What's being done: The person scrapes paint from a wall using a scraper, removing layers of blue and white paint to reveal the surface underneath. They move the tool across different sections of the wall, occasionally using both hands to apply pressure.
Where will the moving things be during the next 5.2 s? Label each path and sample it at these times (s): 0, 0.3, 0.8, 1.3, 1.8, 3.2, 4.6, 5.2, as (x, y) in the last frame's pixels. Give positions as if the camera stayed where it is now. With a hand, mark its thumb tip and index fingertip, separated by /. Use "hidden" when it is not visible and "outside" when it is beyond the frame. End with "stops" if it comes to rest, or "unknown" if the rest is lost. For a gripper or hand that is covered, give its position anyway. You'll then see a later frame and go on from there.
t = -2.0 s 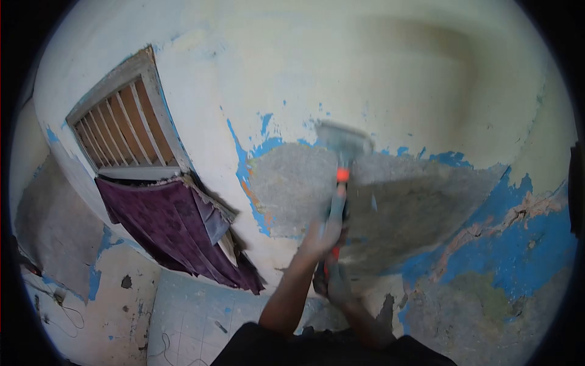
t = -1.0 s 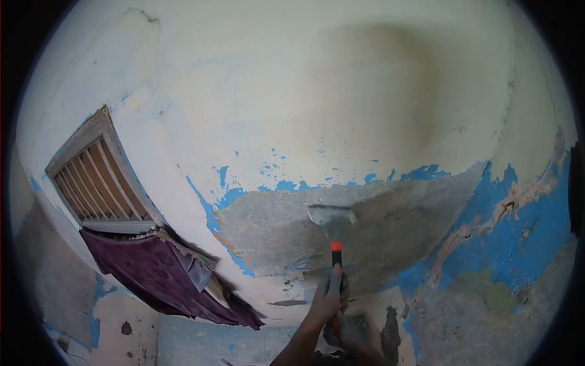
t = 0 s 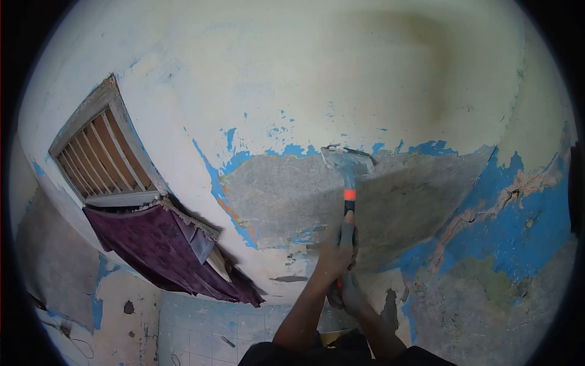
wide metal paint scraper with black and orange handle: (349, 196) (353, 183) (330, 231) (312, 212) (318, 200) (312, 221) (258, 218) (253, 197)
left hand: (350, 215)/(352, 241) (355, 207)/(356, 233) (328, 247)/(344, 258) (312, 235)/(323, 254) (319, 219)/(326, 243) (314, 234)/(321, 256) (269, 290)/(261, 275) (265, 281)/(259, 266)
right hand: (342, 266)/(333, 289) (347, 262)/(336, 285) (338, 287)/(333, 305) (319, 282)/(316, 304) (320, 274)/(317, 297) (317, 281)/(314, 301) (247, 224)/(252, 241) (240, 207)/(247, 227)

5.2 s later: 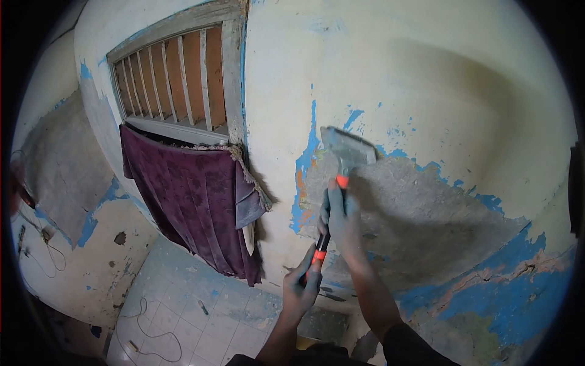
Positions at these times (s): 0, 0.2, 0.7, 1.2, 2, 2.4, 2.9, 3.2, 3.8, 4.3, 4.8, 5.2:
wide metal paint scraper with black and orange handle: (342, 183) (335, 205) (333, 199) (333, 196) (329, 200) (330, 192) (333, 186) (326, 203) (330, 199) (322, 201) (319, 195) (330, 188)
left hand: (316, 269)/(311, 252) (313, 276)/(308, 260) (311, 278)/(305, 261) (306, 277)/(304, 262) (303, 276)/(298, 259) (301, 271)/(297, 254) (303, 269)/(300, 253) (301, 277)/(297, 261) (302, 276)/(297, 259) (284, 272)/(282, 255) (276, 263)/(273, 246) (282, 261)/(279, 243)
right hand: (332, 187)/(328, 209) (325, 204)/(322, 225) (325, 199)/(321, 220) (332, 208)/(315, 225) (331, 202)/(315, 226) (329, 198)/(315, 222) (330, 191)/(317, 217) (323, 206)/(311, 231) (329, 204)/(316, 230) (319, 203)/(303, 227) (318, 197)/(298, 220) (330, 192)/(307, 215)

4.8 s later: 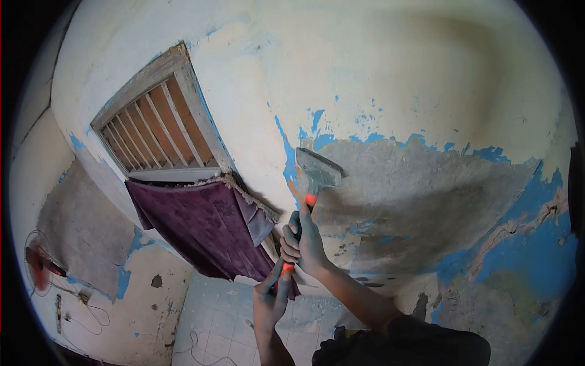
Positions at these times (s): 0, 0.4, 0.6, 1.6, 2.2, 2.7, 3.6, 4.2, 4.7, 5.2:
wide metal paint scraper with black and orange handle: (310, 199) (318, 191) (312, 200) (332, 184) (323, 204) (323, 202) (327, 195) (315, 186) (315, 195) (305, 180)
left hand: (287, 271)/(283, 256) (291, 268)/(287, 252) (286, 271)/(283, 256) (302, 262)/(297, 245) (309, 273)/(305, 259) (312, 278)/(307, 262) (317, 270)/(313, 255) (308, 265)/(302, 250) (308, 267)/(311, 259) (301, 259)/(309, 254)
right hand: (308, 202)/(296, 228) (317, 195)/(302, 222) (310, 200)/(297, 226) (328, 190)/(315, 216) (318, 208)/(314, 233) (319, 207)/(316, 234) (320, 202)/(319, 228) (306, 190)/(310, 219) (306, 197)/(309, 223) (295, 188)/(301, 215)

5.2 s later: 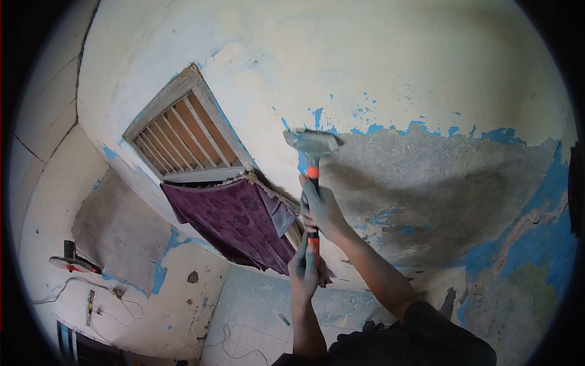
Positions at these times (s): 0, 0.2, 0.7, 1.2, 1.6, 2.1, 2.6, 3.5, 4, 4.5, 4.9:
wide metal paint scraper with black and orange handle: (313, 173) (317, 187) (313, 167) (327, 186) (325, 182) (311, 168) (304, 157) (323, 185) (332, 188) (334, 180) (341, 169)
left hand: (311, 245)/(321, 241) (312, 254)/(315, 241) (314, 243)/(316, 229) (325, 253)/(337, 248) (322, 249)/(329, 238) (310, 246)/(311, 232) (300, 232)/(305, 220) (314, 252)/(313, 236) (329, 256)/(328, 244) (328, 253)/(324, 240) (337, 248)/(334, 234)
right hand: (303, 180)/(310, 205) (306, 191)/(311, 214) (305, 178)/(311, 202) (320, 194)/(325, 218) (316, 189)/(322, 213) (300, 176)/(307, 201) (292, 171)/(294, 185) (312, 189)/(316, 210) (323, 193)/(328, 216) (324, 184)/(327, 207) (329, 179)/(335, 204)

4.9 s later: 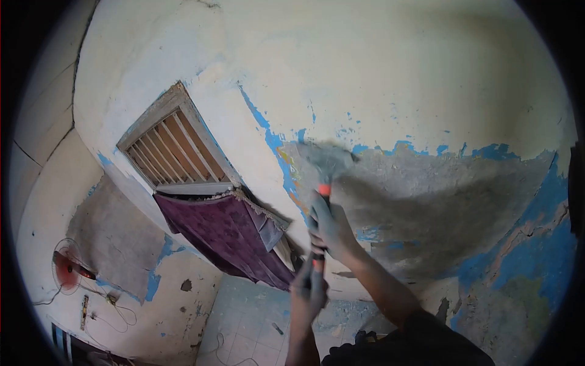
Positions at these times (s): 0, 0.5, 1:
wide metal paint scraper with black and orange handle: (324, 190) (337, 205) (341, 205)
left hand: (319, 268)/(317, 254) (329, 274)/(327, 259) (334, 275)/(335, 261)
right hand: (311, 201)/(317, 225) (323, 209)/(329, 232) (329, 210)/(335, 233)

